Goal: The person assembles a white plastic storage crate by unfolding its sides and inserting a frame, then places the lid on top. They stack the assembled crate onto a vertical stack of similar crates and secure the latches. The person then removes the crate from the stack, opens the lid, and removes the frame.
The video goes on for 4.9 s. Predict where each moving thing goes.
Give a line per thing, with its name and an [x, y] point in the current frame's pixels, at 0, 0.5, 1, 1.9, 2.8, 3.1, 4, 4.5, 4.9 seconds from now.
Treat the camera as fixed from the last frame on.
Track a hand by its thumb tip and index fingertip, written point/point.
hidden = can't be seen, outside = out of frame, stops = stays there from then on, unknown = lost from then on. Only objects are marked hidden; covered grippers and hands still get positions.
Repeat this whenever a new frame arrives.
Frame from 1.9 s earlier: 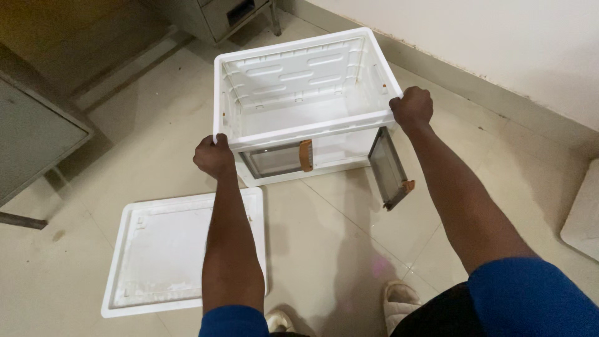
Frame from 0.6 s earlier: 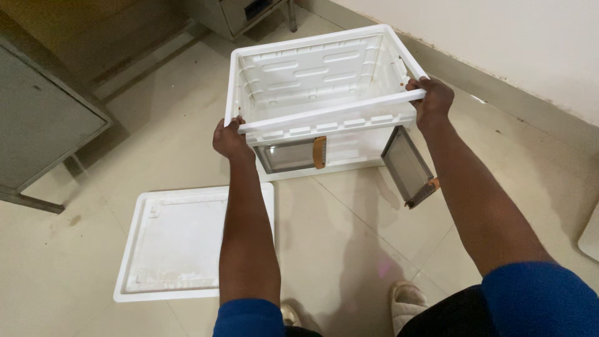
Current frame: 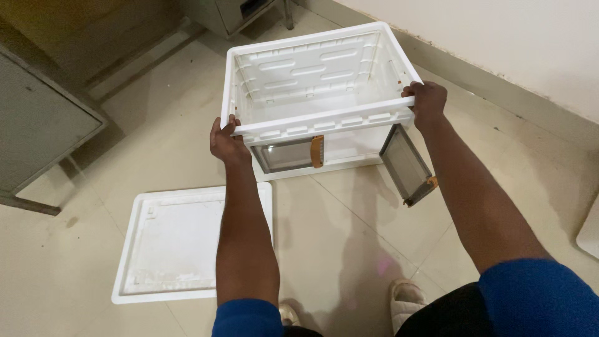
white rectangular plastic rim frame: [318, 77] [316, 74] [321, 63] [311, 49] [311, 56] [303, 58] [155, 130] [133, 189] [159, 256]
left hand: [233, 126]/[218, 119] [230, 124]/[220, 118] [233, 118]/[228, 110] [226, 130]/[213, 114] [225, 130]/[214, 116] [203, 123]/[201, 121] [189, 177]/[189, 195] [177, 217]/[163, 223] [169, 195]/[163, 203]
right hand: [413, 84]/[410, 85] [410, 82]/[407, 83] [415, 76]/[412, 75] [410, 76]/[412, 75] [407, 77]/[411, 77] [400, 65]/[399, 69] [255, 143]/[252, 129] [223, 195]/[226, 185] [228, 228]/[233, 216]

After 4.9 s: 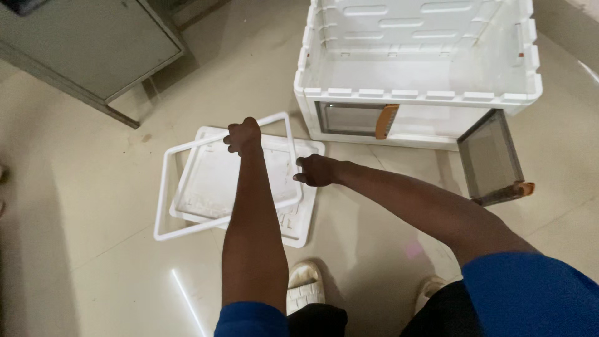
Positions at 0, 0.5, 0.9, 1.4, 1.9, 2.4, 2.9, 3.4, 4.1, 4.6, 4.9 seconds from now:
white plastic storage crate with doors: [416, 71] [411, 73] [415, 72] [414, 74] [408, 102] [394, 103] [397, 104] [400, 106] [412, 102] [409, 106] [409, 105]
left hand: [249, 123]/[240, 129] [313, 79]/[312, 76] [314, 73]/[316, 74] [311, 79]/[312, 74] [304, 86]/[306, 87] [310, 84]/[314, 71] [306, 80]/[312, 67] [307, 81]/[314, 69] [309, 85]/[312, 70] [311, 86]/[316, 65] [313, 85]/[319, 64]
right hand: [295, 175]/[301, 165] [390, 117]/[387, 93] [413, 107]/[416, 99] [412, 113]/[418, 110] [382, 123]/[406, 133] [506, 102]/[514, 90] [510, 97]/[525, 83] [475, 82]/[501, 42] [470, 73]/[506, 31] [473, 78]/[495, 38] [465, 90]/[495, 53]

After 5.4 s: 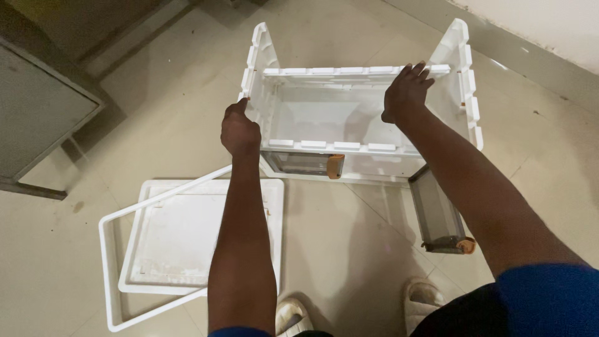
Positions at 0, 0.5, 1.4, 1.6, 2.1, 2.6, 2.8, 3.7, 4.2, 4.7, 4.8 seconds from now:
white plastic storage crate with doors: [357, 109] [360, 114] [366, 120] [364, 119] [357, 113] [361, 100] [362, 96] [353, 112] [343, 120] stops
left hand: [243, 121]/[245, 98] [252, 126]/[247, 104] [267, 116]/[263, 98] [261, 113]/[259, 88] [246, 111]/[233, 83] [244, 112]/[233, 84] [244, 113]/[231, 86] [249, 117]/[233, 92] [250, 126]/[232, 104] stops
right hand: [392, 114]/[411, 66] [399, 105]/[412, 63] [383, 94]/[381, 57] [361, 100]/[344, 68] [339, 89]/[325, 56] [335, 84]/[323, 43] [331, 78]/[320, 37] [356, 88]/[347, 48] [412, 76]/[425, 35] [402, 83]/[429, 49] [402, 83]/[429, 47]

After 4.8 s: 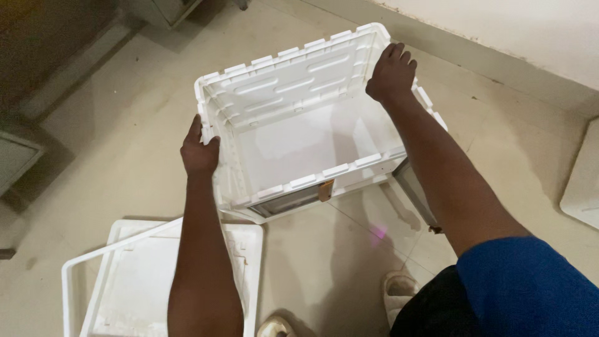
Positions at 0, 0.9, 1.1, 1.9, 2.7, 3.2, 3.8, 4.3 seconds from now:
white plastic storage crate with doors: [315, 124] [332, 104] [332, 105] [333, 88] [338, 96] [340, 92] [346, 91] [332, 91]
left hand: [218, 138]/[196, 115] [232, 133]/[219, 125] [235, 133]/[219, 125] [239, 127]/[223, 111] [257, 132]/[240, 123] [260, 128]/[244, 130] [295, 120]/[282, 108] [237, 127]/[221, 114]
right hand: [374, 83]/[398, 44] [310, 169]/[296, 159] [311, 169]/[297, 160] [303, 118]/[313, 111] [416, 159]/[409, 157] [397, 140]/[394, 123] [375, 109]/[372, 104] [446, 74]/[468, 55]

